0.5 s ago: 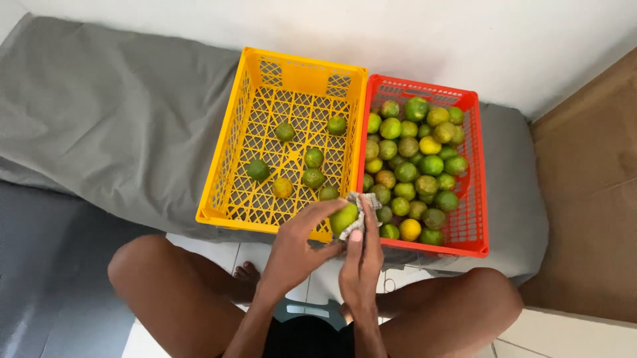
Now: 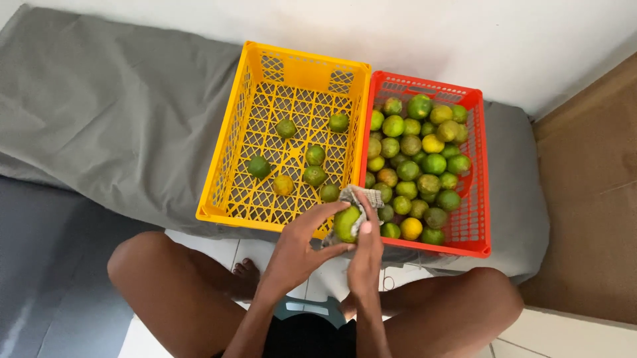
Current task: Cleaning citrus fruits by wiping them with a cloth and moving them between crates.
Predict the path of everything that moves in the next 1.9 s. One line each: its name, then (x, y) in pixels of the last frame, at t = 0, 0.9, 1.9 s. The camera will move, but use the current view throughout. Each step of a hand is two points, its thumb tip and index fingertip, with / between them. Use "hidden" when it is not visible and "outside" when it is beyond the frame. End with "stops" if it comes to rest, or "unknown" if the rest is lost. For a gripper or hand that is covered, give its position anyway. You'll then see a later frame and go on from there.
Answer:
right hand: (368, 224)/(358, 195) (356, 227)/(349, 200) (358, 237)/(364, 209)

